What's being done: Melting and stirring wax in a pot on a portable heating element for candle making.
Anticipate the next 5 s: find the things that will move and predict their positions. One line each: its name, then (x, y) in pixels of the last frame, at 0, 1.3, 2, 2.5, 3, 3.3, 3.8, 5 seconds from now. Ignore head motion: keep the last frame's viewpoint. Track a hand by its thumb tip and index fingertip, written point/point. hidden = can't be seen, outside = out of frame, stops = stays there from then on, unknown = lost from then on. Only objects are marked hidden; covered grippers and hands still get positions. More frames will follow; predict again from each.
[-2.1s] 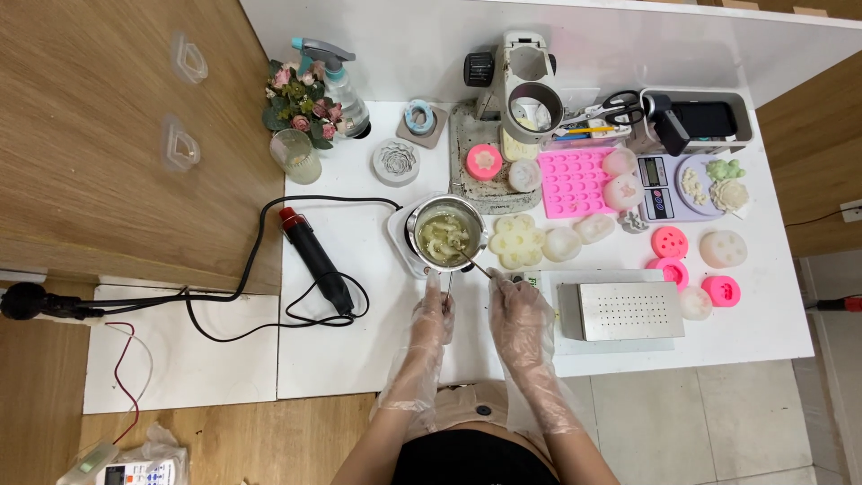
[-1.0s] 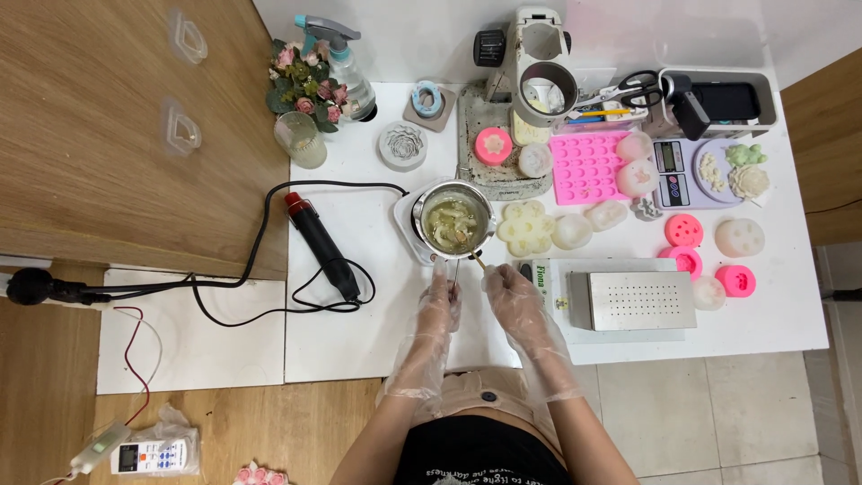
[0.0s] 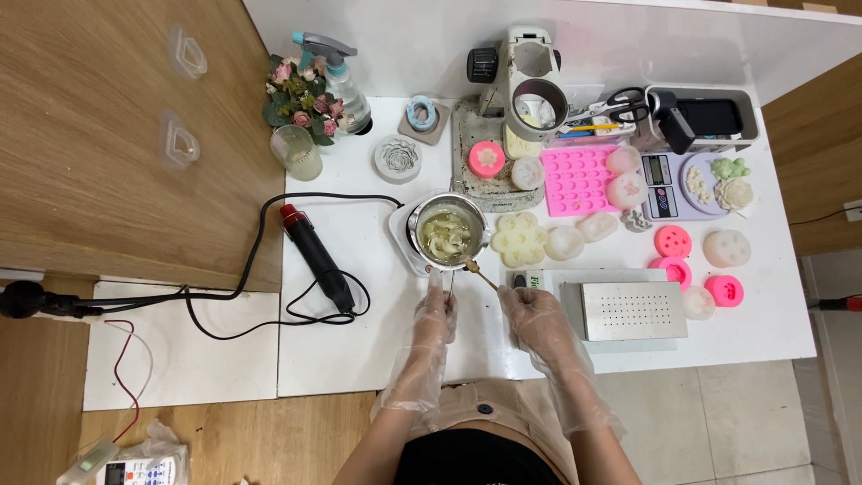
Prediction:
small metal stirring spoon: (486, 279) (484, 260) (475, 260) (460, 275) (471, 267) (477, 264) (477, 271) (483, 267)
right hand: (501, 289)/(502, 309) (497, 272)/(506, 277) (485, 277)/(496, 288) (474, 294)/(484, 294) (475, 286)/(490, 299) (480, 285)/(492, 295) (501, 292)/(507, 290) (509, 290)/(513, 281)

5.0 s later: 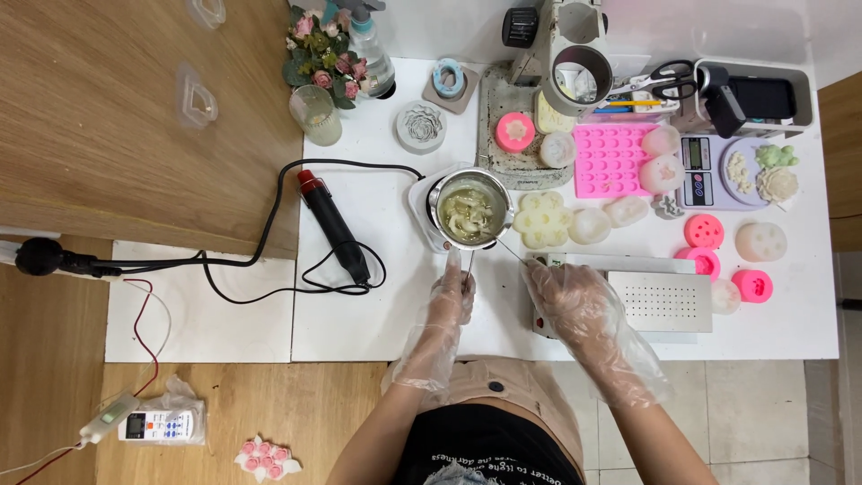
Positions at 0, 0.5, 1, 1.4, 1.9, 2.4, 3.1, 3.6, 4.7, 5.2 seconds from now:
small metal stirring spoon: (508, 248) (479, 240) (466, 246) (461, 249) (463, 248) stops
left hand: (452, 253)/(467, 291) (454, 258)/(469, 290) (453, 254)/(469, 288) (453, 256)/(469, 284) (453, 253)/(470, 283) (455, 257)/(475, 287) (456, 254)/(474, 286) (456, 257)/(473, 289) (459, 259)/(480, 281) (459, 265)/(482, 276)
right hand: (533, 274)/(538, 264) (483, 257)/(491, 264) (474, 269)/(481, 270) (471, 274)/(479, 275) (472, 270)/(478, 266) (478, 275)/(478, 262) (475, 279)/(476, 271) (474, 275)/(477, 266) stops

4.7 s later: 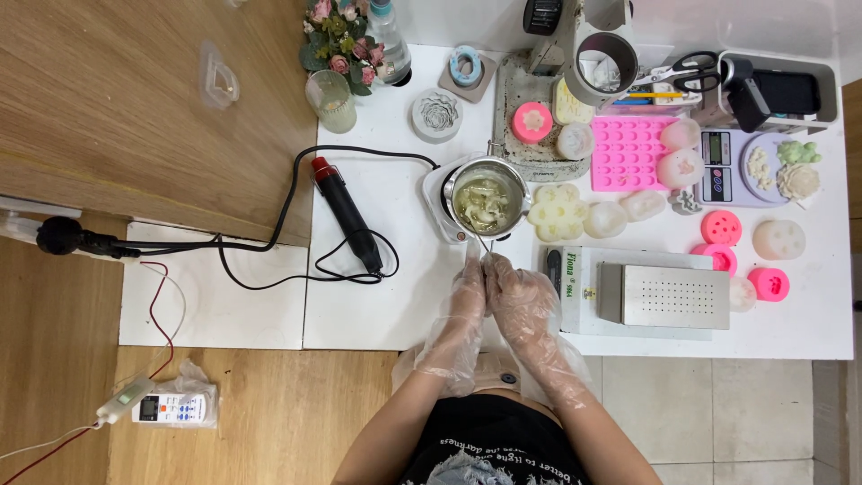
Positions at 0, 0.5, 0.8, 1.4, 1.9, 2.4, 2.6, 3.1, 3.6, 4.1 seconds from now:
small metal stirring spoon: (482, 242) (481, 240) (488, 238) (496, 199) (521, 202) (523, 204) (518, 201) (516, 202) (506, 206) (497, 208)
left hand: (470, 251)/(490, 274) (469, 258)/(491, 268) (469, 252)/(485, 278) (467, 256)/(483, 284) (462, 249)/(477, 287) (469, 254)/(485, 293) (473, 255)/(486, 294) (468, 243)/(482, 282) stops
right hand: (489, 268)/(492, 261) (487, 262)/(493, 259) (494, 255)/(499, 254) (507, 213)/(516, 206) (540, 215)/(539, 210) (528, 194)/(527, 192) (525, 191)/(529, 186) (526, 198)/(531, 204) (513, 200)/(525, 204) (508, 199)/(514, 207)

